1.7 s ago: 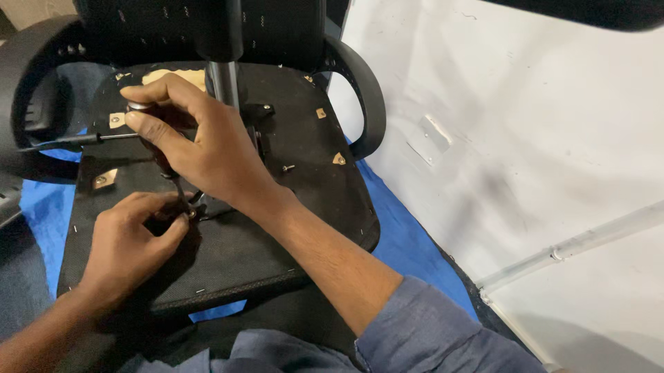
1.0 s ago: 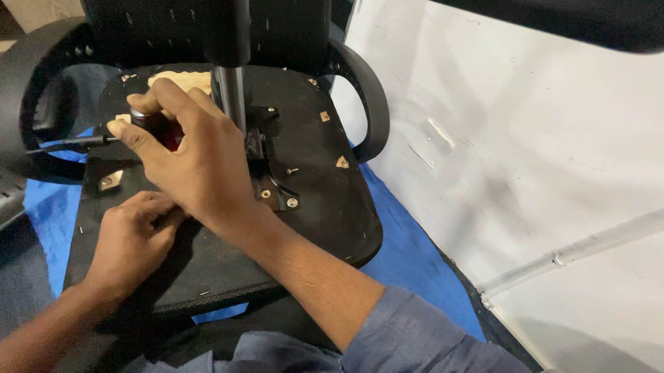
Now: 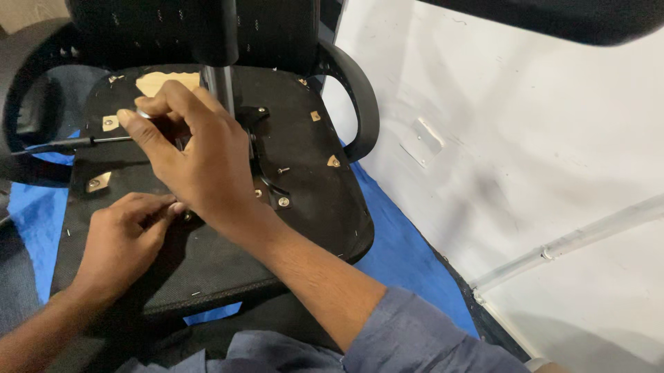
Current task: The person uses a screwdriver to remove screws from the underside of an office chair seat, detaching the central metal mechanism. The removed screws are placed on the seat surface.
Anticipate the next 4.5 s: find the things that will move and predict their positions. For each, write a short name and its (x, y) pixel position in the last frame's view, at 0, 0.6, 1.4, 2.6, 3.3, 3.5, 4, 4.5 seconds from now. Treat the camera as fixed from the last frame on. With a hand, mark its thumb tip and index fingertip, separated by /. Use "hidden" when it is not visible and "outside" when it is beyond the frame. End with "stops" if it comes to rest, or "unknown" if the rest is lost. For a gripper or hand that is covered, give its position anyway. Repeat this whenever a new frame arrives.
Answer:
screwdriver with dark red handle: (171, 139) (166, 136) (215, 143) (287, 150) (289, 151) (302, 153) (297, 153) (295, 153)
left hand: (172, 211)/(176, 200) (172, 211)/(175, 201) (189, 223)/(185, 195) (285, 202)/(284, 186) (287, 203)/(282, 187) (286, 204)/(286, 184) (287, 204)/(288, 187) (287, 203)/(287, 190)
right hand: (123, 119)/(141, 110) (115, 121)/(134, 110) (203, 100)/(208, 92) (283, 109)/(285, 99) (284, 112)/(283, 110) (283, 113)/(305, 119) (286, 112)/(296, 112) (299, 104)/(294, 105)

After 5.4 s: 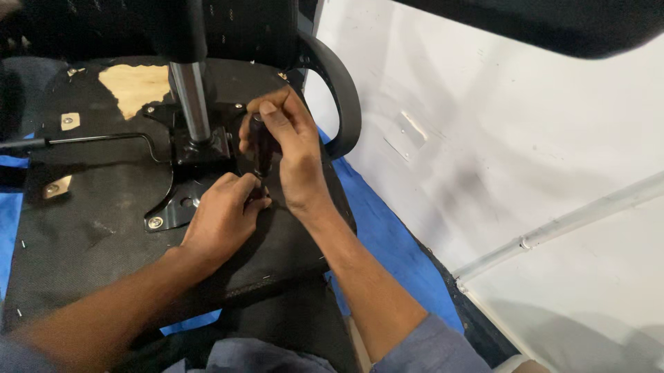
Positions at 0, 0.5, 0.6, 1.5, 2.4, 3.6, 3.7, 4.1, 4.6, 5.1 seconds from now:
screwdriver with dark red handle: (261, 157) (270, 146) (266, 147) (257, 146) (262, 154) (271, 153) (264, 150) (268, 154) stops
left hand: (264, 201)/(255, 196) (267, 204)/(262, 193) (266, 205)/(266, 184) (265, 206)/(260, 190) (259, 205)/(259, 196) (264, 204)/(264, 188) (264, 204)/(263, 195) (266, 206)/(262, 198) (266, 206)/(265, 197) (265, 206)/(264, 185)
right hand: (269, 104)/(255, 115) (259, 102)/(271, 130) (253, 97)/(264, 127) (231, 99)/(231, 97) (263, 105)/(267, 106) (258, 99)/(283, 106) (254, 104)/(270, 107) (269, 106)/(273, 109) (258, 107)/(273, 110) (254, 109)/(272, 115)

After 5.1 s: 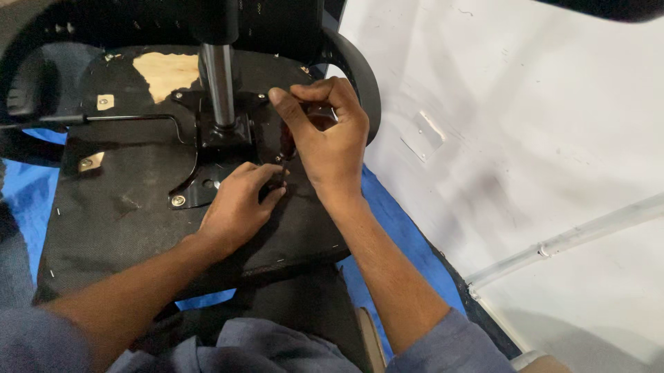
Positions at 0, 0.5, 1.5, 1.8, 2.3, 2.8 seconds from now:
screwdriver with dark red handle: (287, 141) (289, 145) (298, 140) stops
left hand: (282, 192)/(282, 172) (282, 215)/(279, 160) (280, 231)/(275, 163) (281, 232)/(274, 166) (282, 236)/(277, 169) (282, 237)/(276, 171)
right hand: (278, 95)/(295, 101) (280, 99)/(299, 112) (299, 98)/(311, 97) (314, 90)/(322, 78) (304, 98)/(309, 94) (304, 94)/(312, 99)

